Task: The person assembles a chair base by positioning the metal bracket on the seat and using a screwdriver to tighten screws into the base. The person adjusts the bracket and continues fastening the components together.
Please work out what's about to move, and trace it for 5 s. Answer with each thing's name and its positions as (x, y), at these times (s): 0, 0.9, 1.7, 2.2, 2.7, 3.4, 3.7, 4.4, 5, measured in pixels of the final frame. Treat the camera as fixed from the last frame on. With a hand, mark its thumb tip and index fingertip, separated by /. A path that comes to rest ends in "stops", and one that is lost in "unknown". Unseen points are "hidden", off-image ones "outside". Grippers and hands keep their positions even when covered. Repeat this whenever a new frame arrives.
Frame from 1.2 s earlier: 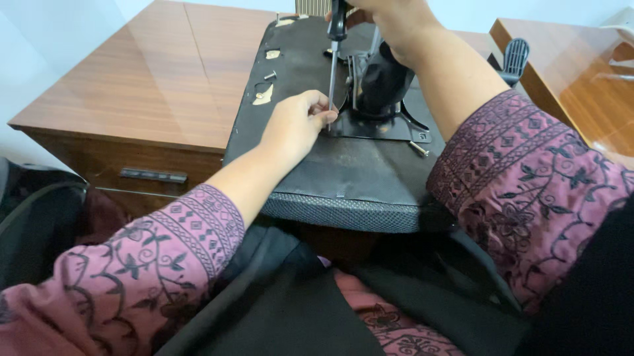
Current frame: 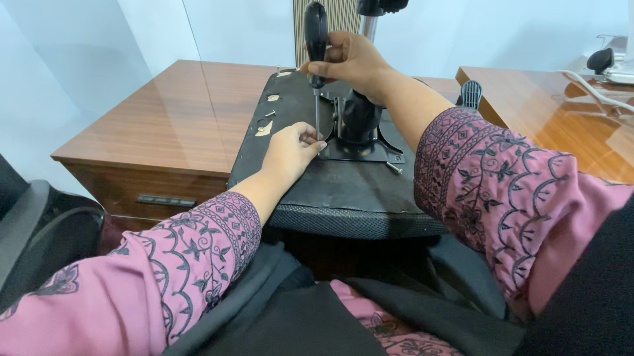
left hand: (323, 145)/(317, 139) (324, 142)/(320, 142) (324, 146)/(318, 140) (323, 146)/(318, 139) (324, 145)/(319, 139) (324, 149)/(317, 136) (321, 148)/(316, 125) (323, 149)/(328, 131) (325, 147)/(313, 129)
right hand: (312, 69)/(308, 51) (316, 68)/(312, 48) (320, 59)/(318, 47) (320, 58)/(320, 42) (310, 75)/(317, 46) (318, 65)/(320, 47) (322, 71)/(321, 46) (319, 76)/(317, 52) (319, 78)/(318, 57)

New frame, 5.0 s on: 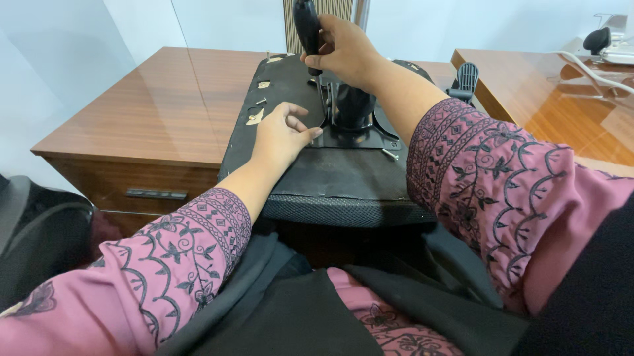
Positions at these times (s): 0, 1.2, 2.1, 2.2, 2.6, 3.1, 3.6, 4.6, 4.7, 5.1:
left hand: (317, 134)/(304, 116) (318, 136)/(320, 123) (316, 139)/(312, 125) (313, 138)/(309, 126) (314, 137)/(307, 123) (296, 131)/(295, 112) (294, 131)/(296, 114) (300, 114)/(305, 117) (308, 121)/(307, 122) (313, 130)/(308, 127)
right hand: (309, 60)/(308, 37) (310, 59)/(307, 35) (308, 61)/(305, 36) (308, 61)/(304, 35) (309, 62)/(304, 35) (309, 45)/(312, 26) (305, 48)/(312, 26) (299, 62)/(310, 31) (298, 63)/(306, 30) (304, 58)/(305, 36)

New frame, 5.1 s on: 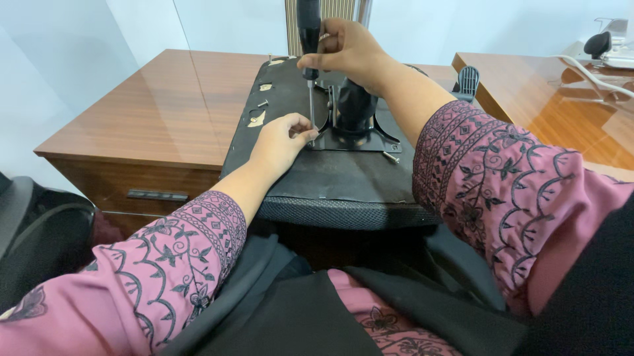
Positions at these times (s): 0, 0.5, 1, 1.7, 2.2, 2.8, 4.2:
right hand: (305, 63)/(305, 42) (305, 64)/(306, 46) (303, 68)/(305, 53) (300, 70)/(303, 55) (298, 62)/(301, 54) (302, 57)/(303, 41) (303, 62)/(300, 50)

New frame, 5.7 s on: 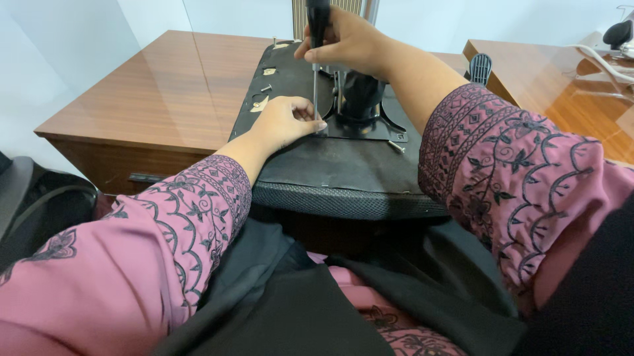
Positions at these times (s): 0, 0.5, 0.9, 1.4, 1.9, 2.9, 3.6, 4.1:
right hand: (311, 56)/(306, 33) (312, 48)/(307, 28) (307, 55)/(311, 29) (307, 59)/(306, 38) (312, 53)/(306, 33) (308, 53)/(309, 36) (308, 42)/(309, 37) (307, 38)/(308, 36)

